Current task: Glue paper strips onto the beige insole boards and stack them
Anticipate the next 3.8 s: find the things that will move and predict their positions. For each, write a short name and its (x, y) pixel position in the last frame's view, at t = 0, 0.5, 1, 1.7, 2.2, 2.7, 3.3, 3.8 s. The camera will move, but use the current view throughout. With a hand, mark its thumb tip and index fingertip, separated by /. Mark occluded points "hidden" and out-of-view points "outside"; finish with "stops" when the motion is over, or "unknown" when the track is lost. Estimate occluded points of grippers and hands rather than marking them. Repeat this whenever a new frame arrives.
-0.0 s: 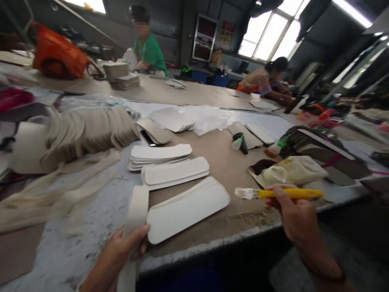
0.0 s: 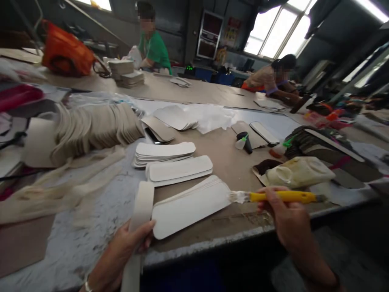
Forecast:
yellow-handled glue brush: (272, 196) (199, 210) (191, 214) (238, 194) (228, 212) (192, 222) (213, 208) (241, 199)
bunch of paper strips: (142, 213) (138, 221) (140, 218) hidden hidden (138, 218) stops
left hand: (156, 223)/(149, 236) (157, 225)/(154, 226) (157, 223)/(155, 226) unknown
right hand: (268, 188)/(266, 191) (192, 204)/(195, 208) (188, 207)/(188, 211) (237, 191)/(233, 192) (224, 211)/(219, 207) (192, 216)/(190, 219) (210, 204)/(207, 207) (237, 196)/(234, 195)

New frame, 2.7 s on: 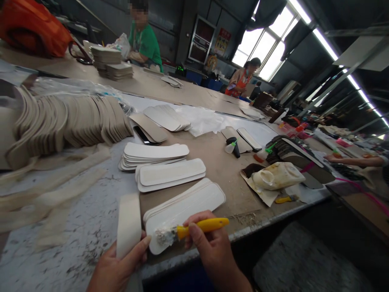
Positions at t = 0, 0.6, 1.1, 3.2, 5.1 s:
yellow-handled glue brush: (191, 230) (210, 213) (237, 203) hidden hidden
right hand: (191, 223)/(188, 226) (208, 210)/(204, 212) (233, 201)/(230, 200) unknown

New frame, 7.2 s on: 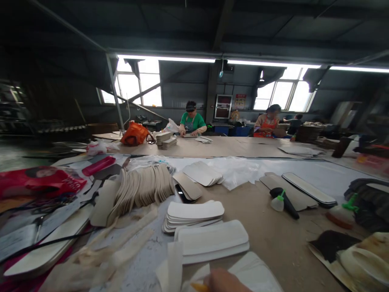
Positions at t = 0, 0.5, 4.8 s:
yellow-handled glue brush: (199, 286) (201, 289) outside
bunch of paper strips: (167, 289) (174, 288) outside
beige insole board: (234, 277) (234, 277) outside
right hand: outside outside (269, 277)/outside

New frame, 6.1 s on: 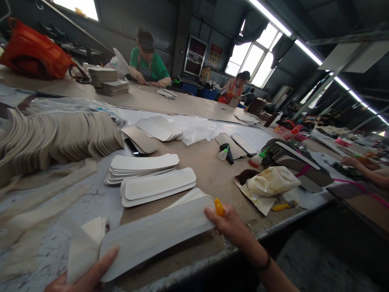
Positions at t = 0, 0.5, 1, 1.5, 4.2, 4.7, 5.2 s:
yellow-handled glue brush: (219, 211) (222, 211) (220, 203) (202, 168) (276, 181) (291, 181) (276, 194)
bunch of paper strips: hidden hidden hidden (95, 185) hidden hidden (108, 245)
beige insole board: (159, 235) (161, 238) (165, 229) (159, 182) (158, 186) stops
single paper strip: (159, 237) (161, 236) (165, 229) (159, 182) (158, 186) stops
right hand: (205, 208)/(213, 219) (207, 208)/(216, 224) (205, 200)/(211, 215) (196, 169)/(203, 176) (267, 180)/(266, 183) (284, 173)/(281, 182) (272, 183)/(272, 193)

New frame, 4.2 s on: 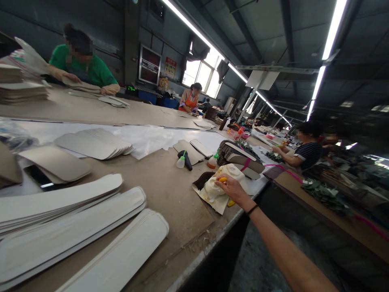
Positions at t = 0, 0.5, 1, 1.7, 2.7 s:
yellow-handled glue brush: (222, 180) (234, 176) (220, 194) outside (166, 220)
right hand: (216, 181)/(216, 183) (229, 171)/(228, 179) (216, 184)/(218, 193) (65, 289)/(82, 289) (161, 215)/(164, 218)

